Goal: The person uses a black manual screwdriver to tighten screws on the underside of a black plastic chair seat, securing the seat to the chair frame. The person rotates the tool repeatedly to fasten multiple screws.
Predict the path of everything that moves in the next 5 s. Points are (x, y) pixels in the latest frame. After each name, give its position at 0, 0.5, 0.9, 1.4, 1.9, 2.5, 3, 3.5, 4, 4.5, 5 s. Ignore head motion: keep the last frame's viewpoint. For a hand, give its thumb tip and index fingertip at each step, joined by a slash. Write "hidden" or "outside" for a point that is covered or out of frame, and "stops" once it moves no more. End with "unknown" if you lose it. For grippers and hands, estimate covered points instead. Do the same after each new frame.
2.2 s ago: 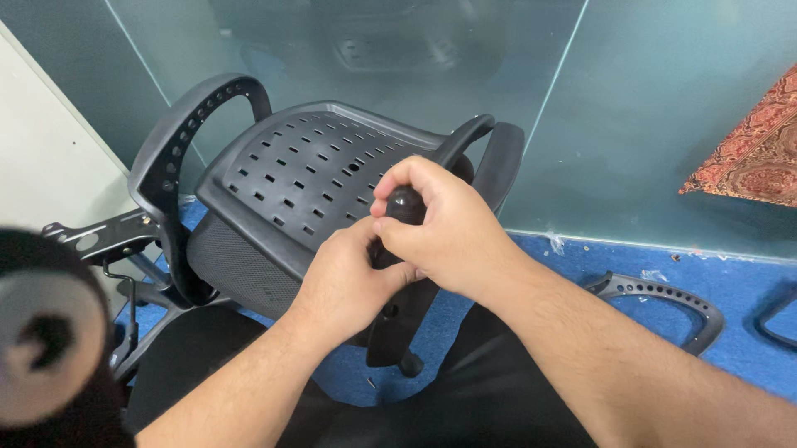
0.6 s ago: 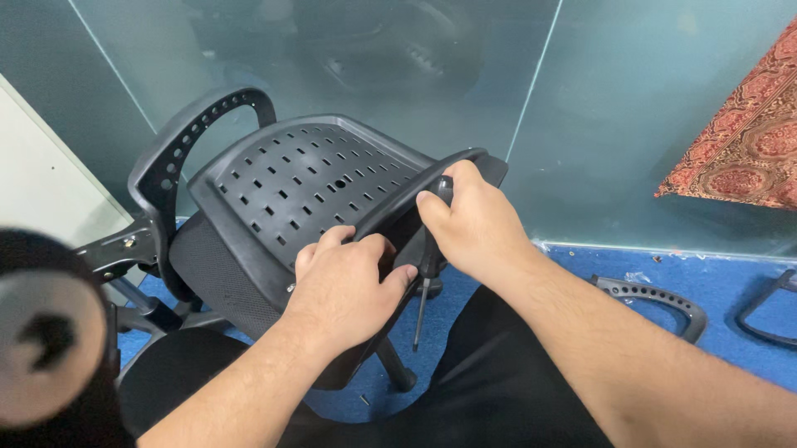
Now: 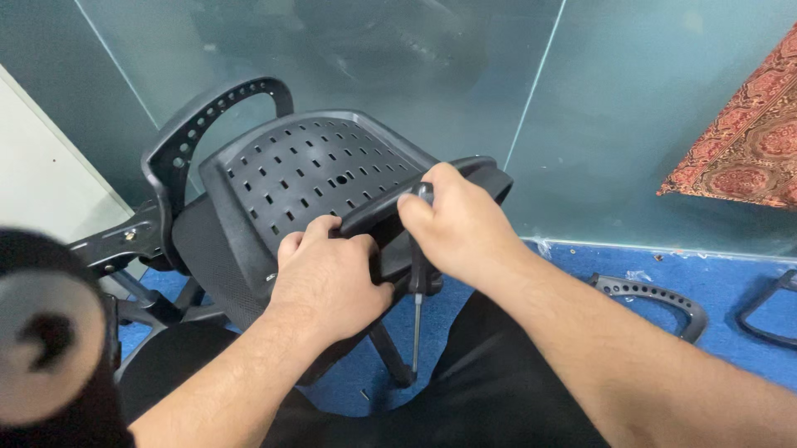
black screwdriver: (420, 274) (424, 268) (383, 282) (405, 283) (425, 247) (452, 220) (439, 233) (439, 236) (427, 241) (405, 225) (410, 226)
black office chair with perforated panel: (324, 205) (326, 209) (328, 211) (328, 210) (320, 215) stops
left hand: (382, 292)/(367, 274) (358, 300)/(342, 278) (374, 285)/(364, 239) (403, 294)/(386, 241) (384, 291)/(319, 282) (385, 316)/(382, 282) (392, 327)/(373, 305) (393, 327)/(372, 307) (382, 331)/(363, 313) (417, 262)/(406, 236) (425, 264)/(409, 238)
right hand: (410, 198)/(426, 195) (417, 188)/(432, 194) (383, 192)/(377, 201) (396, 189)/(384, 199) (448, 164)/(448, 176) (489, 151)/(496, 151) (449, 184)/(464, 170) (451, 185)/(466, 172) (442, 200)/(448, 179) (399, 226)/(419, 203) (395, 224)/(397, 209)

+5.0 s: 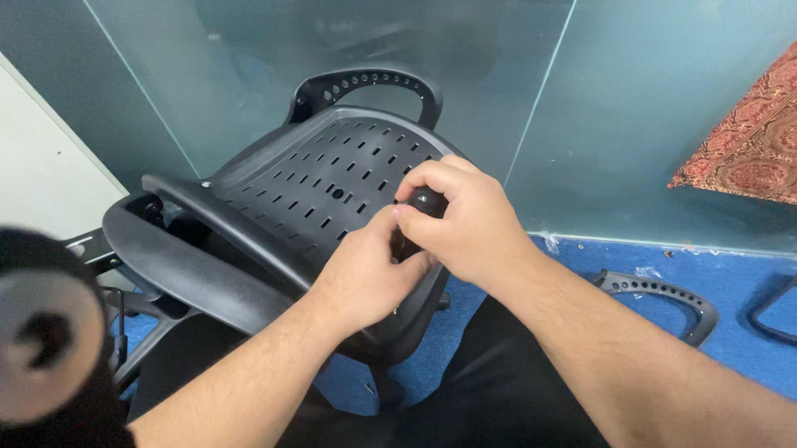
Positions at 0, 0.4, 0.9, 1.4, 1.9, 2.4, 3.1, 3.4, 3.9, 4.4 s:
black screwdriver: (418, 219) (411, 218) (404, 218) (401, 222) (412, 218) (412, 213) (408, 211) (404, 210) (400, 212) (397, 217)
left hand: (434, 258)/(417, 231) (417, 251)/(405, 235) (415, 247)/(404, 239) (414, 247)/(401, 241) (416, 244)/(412, 233) (415, 237)/(413, 228) (419, 236)/(412, 215) (411, 237)/(409, 227) (406, 229)/(396, 216) (411, 228)/(397, 217)
right hand: (403, 218)/(405, 202) (414, 214)/(389, 171) (407, 220)/(386, 180) (404, 223)/(383, 184) (412, 220)/(393, 168) (420, 216)/(398, 158) (408, 214)/(397, 180) (393, 208)/(388, 173) (387, 212)/(387, 171) (388, 224)/(406, 196)

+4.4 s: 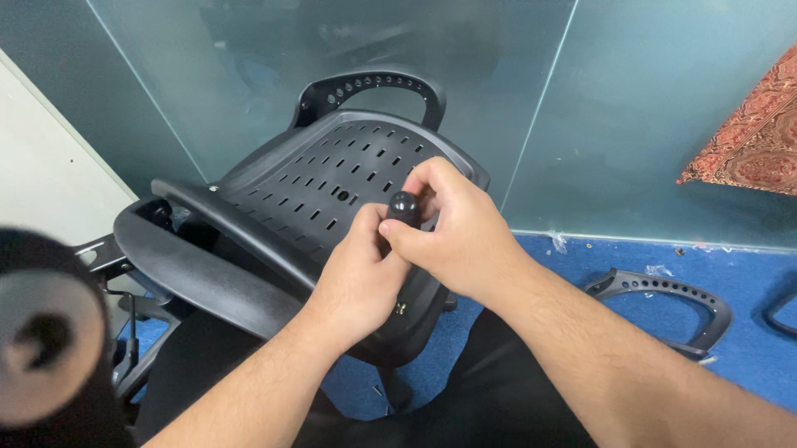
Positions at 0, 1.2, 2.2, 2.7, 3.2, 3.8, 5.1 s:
left hand: (412, 232)/(399, 221) (412, 237)/(416, 227) (407, 243)/(401, 228) (406, 242)/(401, 234) (395, 246)/(393, 230) (406, 244)/(401, 224) (414, 250)/(399, 233)
right hand: (390, 229)/(407, 201) (406, 217)/(387, 187) (398, 224)/(381, 183) (393, 217)/(381, 175) (378, 238)/(393, 208) (379, 227)/(378, 191) (407, 227)/(399, 205)

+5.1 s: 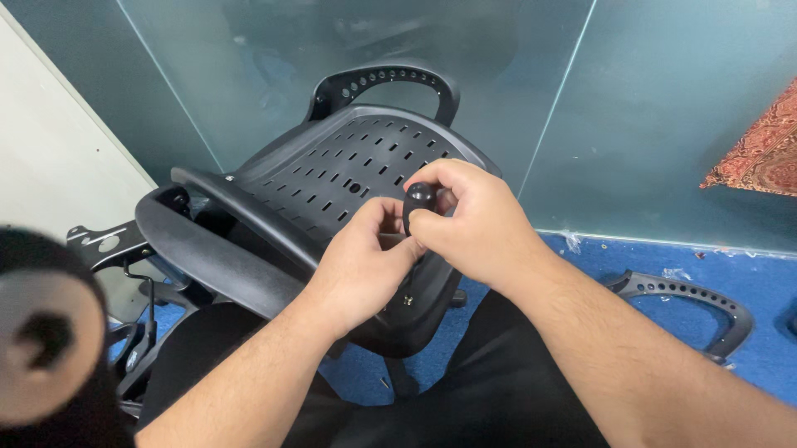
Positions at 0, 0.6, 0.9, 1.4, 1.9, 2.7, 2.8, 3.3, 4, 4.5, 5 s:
right hand: (418, 218)/(410, 196) (413, 223)/(411, 194) (413, 220)/(401, 176) (412, 212)/(402, 177) (409, 222)/(418, 192) (414, 220)/(404, 188) (402, 229)/(421, 206) (406, 227)/(424, 208) (399, 231)/(422, 205) (402, 236)/(423, 211) (394, 237)/(423, 212)

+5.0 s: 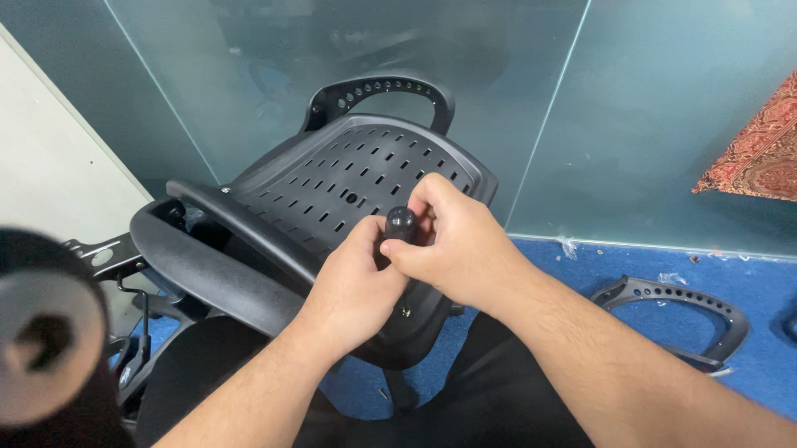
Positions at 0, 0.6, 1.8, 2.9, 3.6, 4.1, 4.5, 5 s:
black screwdriver: (400, 233) (414, 232) (401, 226) (415, 235) (400, 229) (403, 229) (411, 227) (416, 228)
left hand: (408, 257)/(402, 234) (418, 257)/(408, 236) (410, 245)/(409, 225) (416, 256)/(422, 245) (413, 249)/(411, 232) (414, 248)/(410, 228) (416, 244)/(408, 227) (419, 250)/(414, 236)
right hand: (388, 250)/(415, 224) (389, 236)/(416, 221) (408, 231)/(392, 180) (412, 228)/(388, 183) (410, 242)/(391, 200) (413, 239)/(396, 198) (401, 233)/(412, 202) (403, 236)/(430, 218)

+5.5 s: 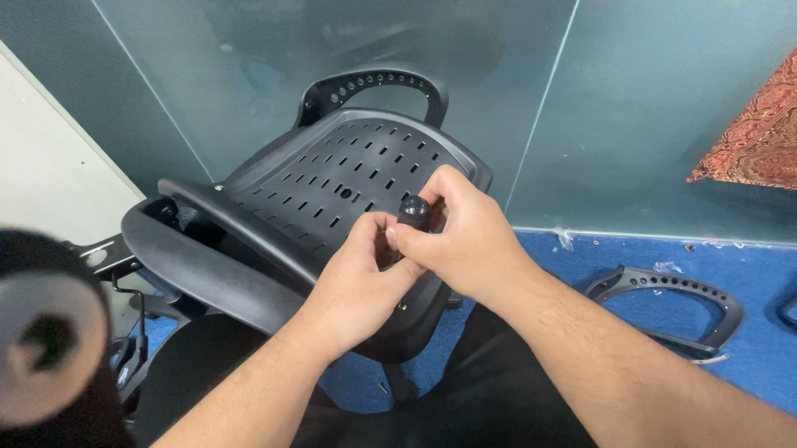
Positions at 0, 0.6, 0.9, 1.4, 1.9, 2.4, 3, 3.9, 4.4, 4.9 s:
left hand: (425, 252)/(407, 222) (413, 254)/(405, 234) (406, 251)/(401, 231) (411, 246)/(407, 229) (412, 247)/(409, 229) (410, 247)/(399, 229) (412, 252)/(405, 234) (409, 239)/(404, 220) (409, 247)/(407, 230) (407, 247)/(409, 228)
right hand: (398, 235)/(422, 216) (386, 237)/(408, 221) (405, 232)/(390, 194) (407, 232)/(390, 190) (398, 224)/(396, 187) (392, 236)/(418, 217) (394, 234)/(418, 214) (405, 233)/(403, 198) (404, 230)/(400, 203) (400, 231)/(396, 199)

